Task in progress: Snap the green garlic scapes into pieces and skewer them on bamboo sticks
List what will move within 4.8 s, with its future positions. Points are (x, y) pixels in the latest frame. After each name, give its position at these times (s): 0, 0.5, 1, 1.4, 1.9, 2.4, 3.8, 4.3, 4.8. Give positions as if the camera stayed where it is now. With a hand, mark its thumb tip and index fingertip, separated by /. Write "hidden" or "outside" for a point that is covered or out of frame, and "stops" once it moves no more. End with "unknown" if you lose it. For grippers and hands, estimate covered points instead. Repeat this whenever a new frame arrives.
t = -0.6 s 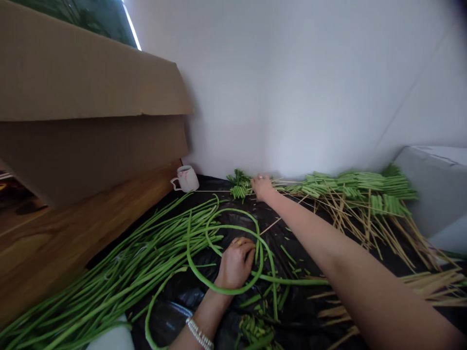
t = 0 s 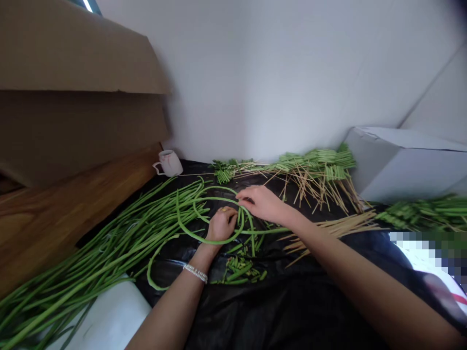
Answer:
long curved green garlic scape: (235, 202) (262, 202) (283, 187) (299, 180) (286, 199) (306, 182) (307, 184) stops
left hand: (236, 215)/(240, 216) (229, 210)/(231, 204) (253, 225)/(250, 230) (218, 199)/(229, 205) (275, 258)/(274, 222) (251, 219)/(250, 196) (252, 217)/(255, 228) (259, 230)/(260, 229) (254, 222)/(252, 233)
right hand: (241, 202)/(237, 204) (276, 205)/(274, 207) (301, 191)/(303, 191) (318, 189)/(323, 186) (281, 201)/(285, 196) (319, 187)/(328, 185) (269, 213)/(273, 219) (263, 216)/(269, 225) (267, 214)/(268, 218)

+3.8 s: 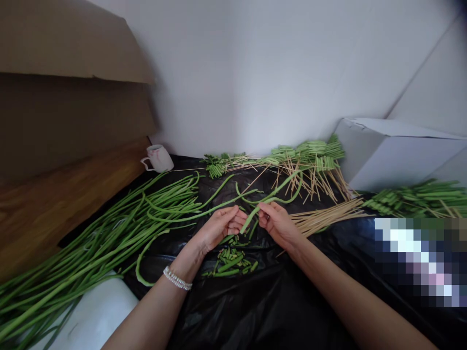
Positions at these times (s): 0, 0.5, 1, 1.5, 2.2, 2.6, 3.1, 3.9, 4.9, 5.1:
left hand: (241, 208)/(246, 220) (249, 222)/(251, 221) (245, 213)/(243, 225) (236, 203)/(234, 212) (251, 223)/(248, 229) (253, 227)/(249, 233) (244, 209)/(243, 216) (251, 223)/(250, 230) (242, 212)/(246, 212) (256, 225)/(253, 218)
right hand: (259, 203)/(263, 210) (253, 207)/(260, 216) (257, 205)/(258, 209) (251, 209)/(252, 213) (251, 212)/(252, 214) (252, 212)/(257, 214) (249, 212)/(253, 213) (247, 217)/(250, 219) (249, 216)/(247, 210) (247, 224)/(243, 207)

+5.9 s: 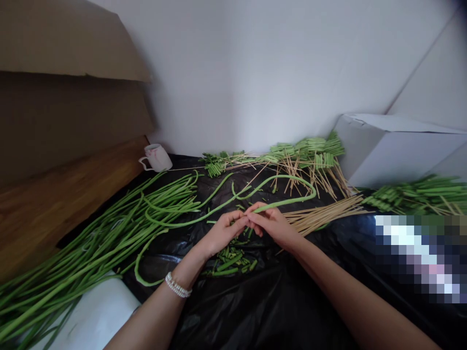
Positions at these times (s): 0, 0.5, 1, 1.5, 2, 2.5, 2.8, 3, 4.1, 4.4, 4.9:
long curved green garlic scape: (290, 177) (288, 176) (285, 176) (283, 175) (284, 175) (282, 175) (279, 175) (279, 177) (305, 219) (311, 213) (307, 235)
left hand: (251, 219)/(251, 228) (252, 222)/(253, 234) (247, 231)/(245, 243) (241, 208)/(246, 225) (254, 224)/(254, 238) (251, 221)/(252, 236) (236, 206)/(240, 217) (242, 211)/(246, 216) (251, 222)/(251, 234) (249, 222)/(250, 235) (242, 213)/(247, 226)
right hand: (247, 215)/(247, 217) (249, 215)/(256, 221) (250, 225)/(257, 228) (254, 209)/(254, 210) (244, 219)/(250, 220) (250, 213)/(258, 220) (243, 220)/(250, 225) (234, 237)/(241, 240) (247, 215)/(251, 223) (252, 213)/(257, 221) (247, 214)/(248, 216)

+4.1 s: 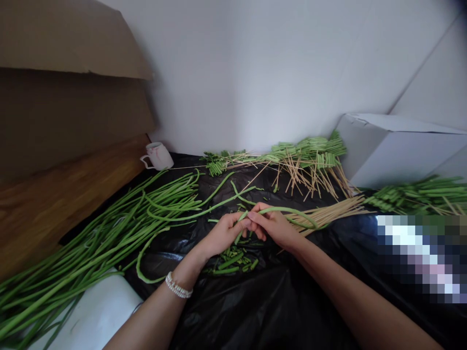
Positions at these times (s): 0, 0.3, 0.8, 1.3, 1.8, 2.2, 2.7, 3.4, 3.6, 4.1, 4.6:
long curved green garlic scape: (306, 218) (313, 212) (309, 234) (294, 221) (339, 255) (342, 258) (341, 269) (346, 268) (346, 268) (339, 210) (332, 231)
left hand: (252, 220)/(252, 233) (251, 220)/(251, 233) (244, 211)/(248, 225) (238, 208)/(235, 208) (237, 204)/(236, 206) (246, 217)/(254, 215) (245, 223)/(247, 227) (257, 227)/(256, 218) (256, 227)/(259, 224) (248, 212)/(246, 223) (247, 223)/(248, 230)
right hand: (248, 214)/(253, 221) (254, 212)/(258, 220) (248, 213)/(249, 214) (248, 223)/(252, 209) (256, 206)/(256, 202) (251, 209)/(252, 212) (246, 219)/(250, 221) (243, 226)/(248, 221) (245, 229)/(245, 219) (249, 212)/(250, 214) (245, 220)/(249, 219)

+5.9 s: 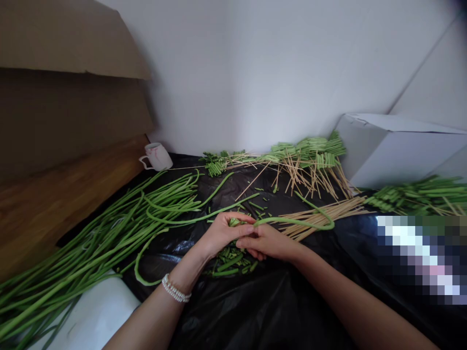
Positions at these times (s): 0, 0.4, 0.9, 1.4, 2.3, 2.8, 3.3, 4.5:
long curved green garlic scape: (323, 227) (308, 215) (313, 209) (317, 222) (303, 205) (278, 178) (293, 185) (286, 197)
left hand: (257, 229)/(255, 224) (246, 215)/(244, 216) (251, 219)/(249, 223) (250, 222)/(250, 231) (240, 209)/(237, 224) (250, 218)/(248, 222) (253, 220)/(249, 229) (236, 203)/(238, 216)
right hand: (234, 245)/(250, 253) (244, 221)/(243, 216) (247, 213)/(249, 216) (245, 217)/(252, 220) (244, 229)/(249, 233) (238, 236)/(249, 244) (247, 215)/(251, 218) (238, 231)/(245, 234)

